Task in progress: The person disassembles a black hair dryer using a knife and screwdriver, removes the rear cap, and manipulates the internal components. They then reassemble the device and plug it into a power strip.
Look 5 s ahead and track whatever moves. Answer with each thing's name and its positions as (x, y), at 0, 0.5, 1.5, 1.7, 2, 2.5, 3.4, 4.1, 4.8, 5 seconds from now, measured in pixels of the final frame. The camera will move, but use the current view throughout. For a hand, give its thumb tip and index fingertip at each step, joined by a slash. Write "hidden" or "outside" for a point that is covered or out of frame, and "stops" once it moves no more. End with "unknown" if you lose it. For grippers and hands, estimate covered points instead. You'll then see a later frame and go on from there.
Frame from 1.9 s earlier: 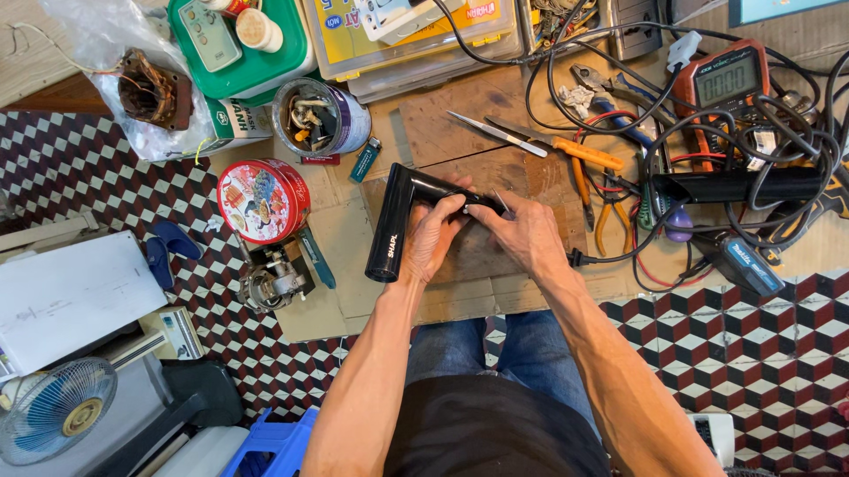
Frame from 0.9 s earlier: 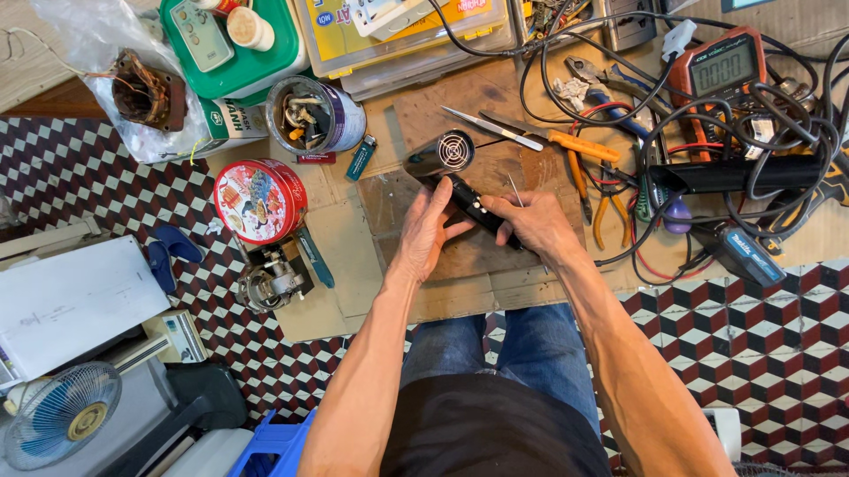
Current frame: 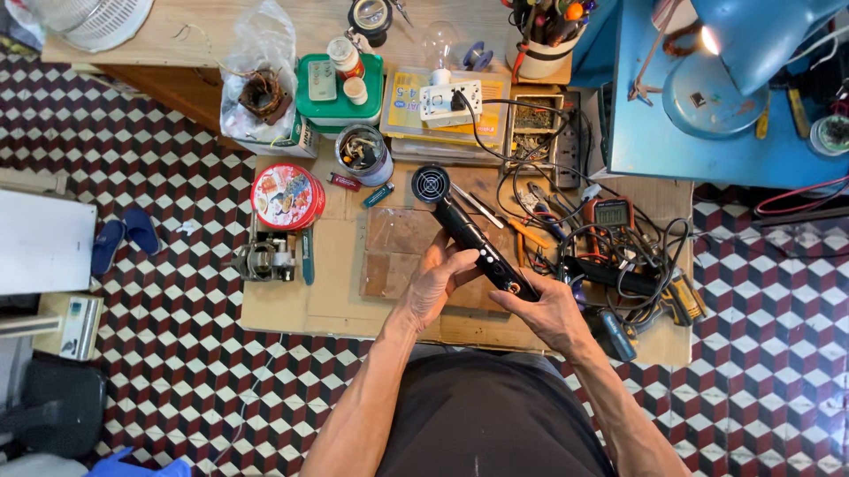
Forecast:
black hair dryer: (460, 228) (451, 247) (452, 243) (452, 246) (448, 247) (439, 247) (441, 250) (440, 247) (427, 248) (439, 271)
left hand: (471, 255)/(471, 223) (476, 268)/(468, 247) (488, 272)/(458, 241) (488, 272)/(459, 241) (485, 274)/(459, 243) (480, 280)/(462, 246) (453, 264)/(459, 258) (451, 261)/(449, 250) (439, 259)/(439, 248) (429, 245)/(421, 247)
right hand: (496, 297)/(498, 279) (502, 305)/(503, 288) (499, 302)/(496, 292) (499, 301)/(496, 288) (497, 303)/(495, 284) (495, 303)/(498, 274) (498, 308)/(495, 286) (498, 300)/(494, 280) (466, 288)/(464, 266) (476, 258)/(483, 266)

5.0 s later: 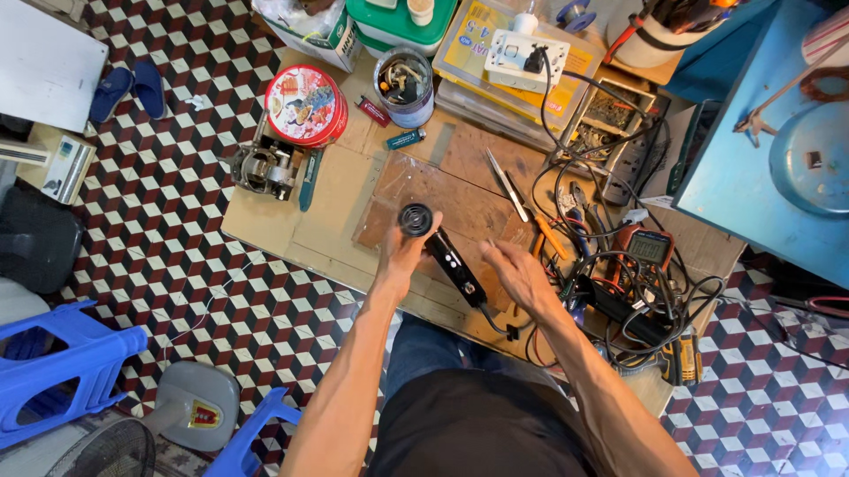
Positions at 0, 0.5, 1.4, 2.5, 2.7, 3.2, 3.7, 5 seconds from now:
black hair dryer: (439, 248) (437, 205) (470, 243) (460, 256) (471, 248) (464, 252) (450, 261) (463, 167)
left hand: (438, 217)/(428, 214) (449, 193)/(433, 200) (473, 193)/(474, 193) (510, 229)/(488, 197) (511, 206)/(485, 194) (499, 208)/(473, 225) (480, 218)/(454, 212) outside
right hand: (483, 248)/(487, 257) (545, 226)/(550, 213) (475, 299)/(478, 308) (481, 323)/(487, 309) (476, 328)/(477, 310) (479, 323)/(483, 307) (472, 331)/(479, 316) (497, 254)/(513, 231)

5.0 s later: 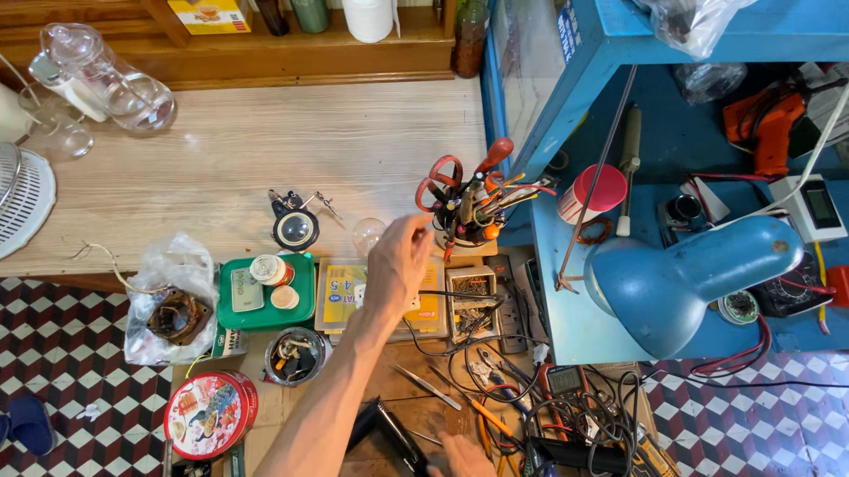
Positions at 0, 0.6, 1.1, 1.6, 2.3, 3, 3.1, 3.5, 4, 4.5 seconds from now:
metal tweezers: hidden hidden (434, 387) (434, 387) (416, 417) (479, 191) (465, 173) (449, 186) (450, 183) (451, 179)
left hand: (431, 237)/(427, 222) (422, 301)/(425, 306) (343, 422)/(353, 409) (376, 459)/(369, 428) (411, 397)/(425, 398) (403, 249)/(424, 248) (404, 233)/(414, 225) (425, 235)/(416, 212) (428, 238)/(413, 213) (422, 241)/(406, 218)
right hand: (438, 457)/(441, 427) (528, 394)/(523, 412) (456, 445)/(461, 434) (444, 434)/(449, 431) (451, 448)/(456, 430) (465, 197)/(469, 186) (451, 177)/(456, 166) (444, 181)/(441, 174) stops

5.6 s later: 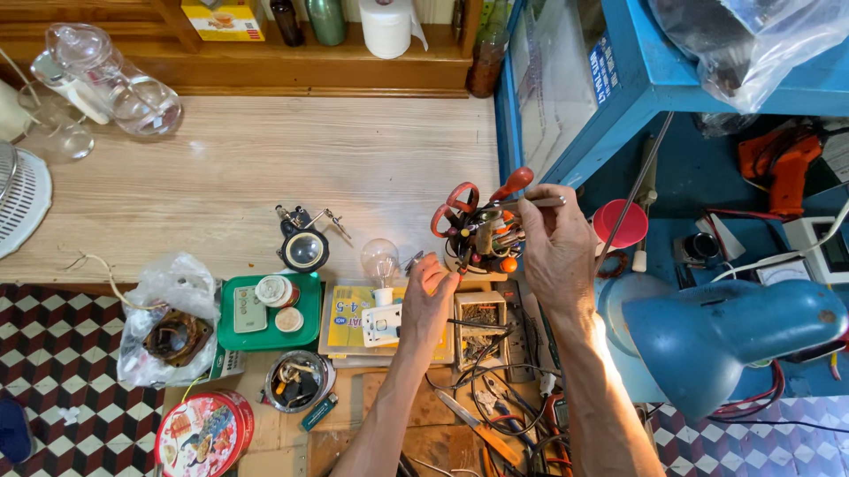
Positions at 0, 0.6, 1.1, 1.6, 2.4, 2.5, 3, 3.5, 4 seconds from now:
metal tweezers: (531, 203) (495, 189) (497, 215) (502, 228) hidden hidden hidden hidden outside
left hand: (453, 279)/(434, 260) (465, 243)/(448, 219) (464, 254)/(457, 225) (470, 261)/(452, 249) (466, 282)/(460, 274) (466, 286)/(454, 276) (463, 290)/(473, 281) (461, 289)/(447, 273) (390, 356)/(386, 323)
right hand: (524, 200)/(530, 194) (496, 197)/(504, 184) (494, 223)/(502, 211) (501, 239)/(507, 224) (475, 262)/(476, 245) (476, 264)/(475, 247) (468, 283)/(470, 253) (488, 307)/(492, 292) outside/(517, 476)

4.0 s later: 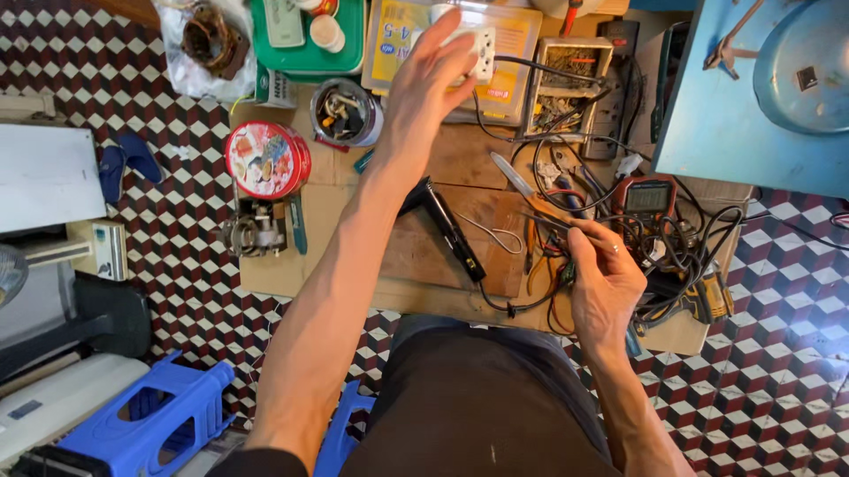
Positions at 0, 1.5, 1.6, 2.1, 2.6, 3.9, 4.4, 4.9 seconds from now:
black hair dryer: (438, 216) (412, 238) (407, 243) (407, 244) (403, 245) (423, 237) stops
metal tweezers: (557, 224) (402, 292) stops
left hand: (450, 59)/(452, 21) (406, 250)/(418, 249) (408, 252)/(420, 251) (408, 256)/(426, 245) (405, 257)/(423, 242) (427, 264)/(424, 250) (439, 265)/(427, 251) (437, 263)/(425, 253)
right hand: (579, 237)/(577, 224) (440, 293)/(435, 289) (441, 298)/(433, 292) (439, 304)/(439, 291) (434, 305)/(446, 278) (432, 300)/(437, 287) (439, 295)/(444, 287) (442, 291)/(450, 287)

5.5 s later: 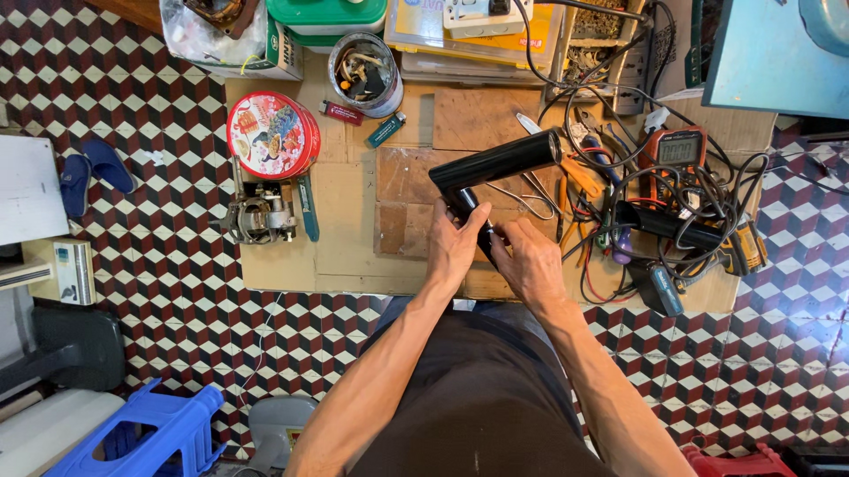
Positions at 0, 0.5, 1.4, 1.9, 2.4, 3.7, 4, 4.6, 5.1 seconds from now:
black hair dryer: (471, 183) (480, 189) (475, 190) (474, 190) (464, 188) (433, 196) stops
bent metal wire tool: (527, 200) (527, 200) (527, 200) (527, 200) (509, 195) (481, 234) (479, 231) hidden hidden
left hand: (486, 207)/(467, 202) (494, 211)/(473, 207) (490, 213)/(469, 210) (491, 212)/(472, 207) (478, 208)/(462, 198) (455, 208)/(438, 205) stops
right hand: (494, 239)/(500, 231) (498, 240)/(505, 226) (496, 244)/(498, 224) (497, 239)/(510, 220) (524, 221)/(529, 202) (480, 249)/(480, 236) (477, 242)/(479, 230) (474, 239)/(479, 234) (476, 235)/(480, 237)

